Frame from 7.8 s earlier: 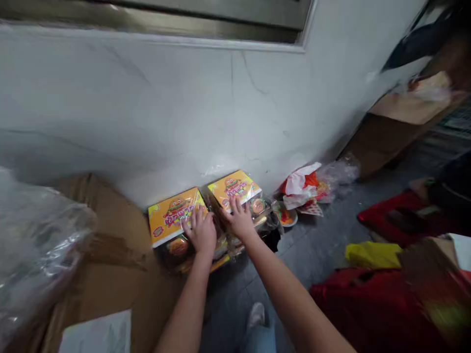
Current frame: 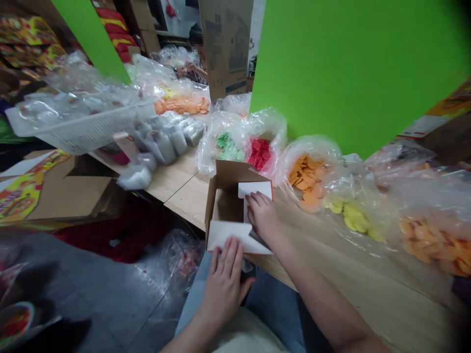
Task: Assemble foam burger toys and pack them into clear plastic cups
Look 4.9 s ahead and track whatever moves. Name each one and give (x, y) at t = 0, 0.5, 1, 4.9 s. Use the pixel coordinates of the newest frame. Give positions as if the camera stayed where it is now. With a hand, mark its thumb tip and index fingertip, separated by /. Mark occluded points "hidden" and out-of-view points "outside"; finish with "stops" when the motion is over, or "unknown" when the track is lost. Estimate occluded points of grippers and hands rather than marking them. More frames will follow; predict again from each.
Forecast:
yellow printed cardboard display box: (239, 211) (244, 218) (246, 220) (260, 200)
left hand: (249, 281)/(245, 250) (250, 260)/(248, 238) (224, 261)/(206, 249) (198, 118)/(196, 120)
right hand: (251, 209)/(245, 199) (243, 179)/(243, 178) (247, 200)/(244, 175) unknown

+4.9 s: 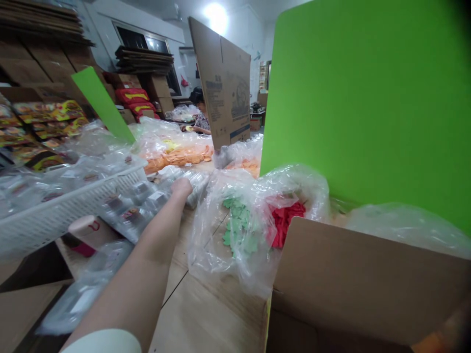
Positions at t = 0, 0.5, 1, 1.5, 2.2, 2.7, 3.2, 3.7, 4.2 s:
yellow printed cardboard display box: (361, 314) (361, 314) (361, 314) (361, 314) (361, 314) (361, 314) outside outside outside
left hand: (197, 179)/(194, 183) (167, 153)/(165, 158) unknown

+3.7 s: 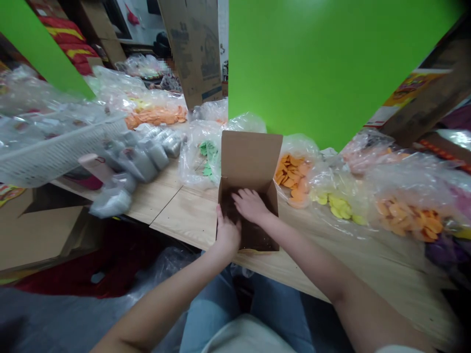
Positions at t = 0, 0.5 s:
left hand: (237, 227)/(237, 218) (237, 250)/(234, 246)
right hand: (237, 205)/(235, 198) (245, 223)/(243, 207)

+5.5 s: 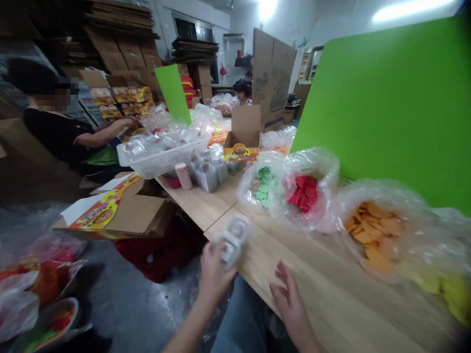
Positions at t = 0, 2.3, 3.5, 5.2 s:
stack of clear plastic clamshell cups: (233, 241) (318, 281) stops
stack of clear plastic clamshell cups: (208, 176) (208, 176) (205, 194) (203, 186)
right hand: (279, 285)/(282, 266) (288, 238)/(296, 217) (275, 228)/(287, 214) (216, 200)/(218, 200)

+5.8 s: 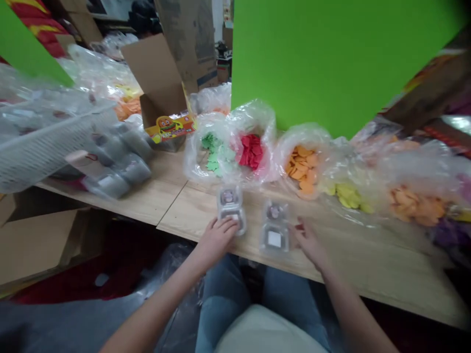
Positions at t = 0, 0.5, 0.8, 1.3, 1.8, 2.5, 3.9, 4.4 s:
stack of clear plastic clamshell cups: (275, 227) (291, 220) (262, 216) (263, 215) (267, 218) (267, 218) (268, 214) (275, 215)
stack of clear plastic clamshell cups: (230, 209) (241, 216) (257, 227) (262, 228) (268, 230) (268, 230) (269, 226) (275, 225)
single clear plastic clamshell cup: hidden hidden hidden hidden (280, 228) (405, 260) (440, 283) (440, 283)
single clear plastic clamshell cup: hidden hidden hidden hidden hidden (359, 242) (391, 257) (391, 257)
single clear plastic clamshell cup: hidden hidden hidden hidden hidden hidden (295, 213) (363, 240)
left hand: (236, 242)/(244, 230) (238, 224)/(234, 210) (238, 222)/(244, 213) (265, 253)/(271, 240) (267, 248)/(262, 218) (397, 277)/(388, 277) (276, 247)/(283, 232) (270, 244)/(273, 226)
right hand: (291, 225)/(293, 220) (293, 224)/(286, 223) (272, 219)/(270, 217) (283, 245)/(276, 232) (306, 252)/(300, 251) (418, 289)/(406, 281) (316, 231)/(311, 231) (367, 263)/(360, 255)

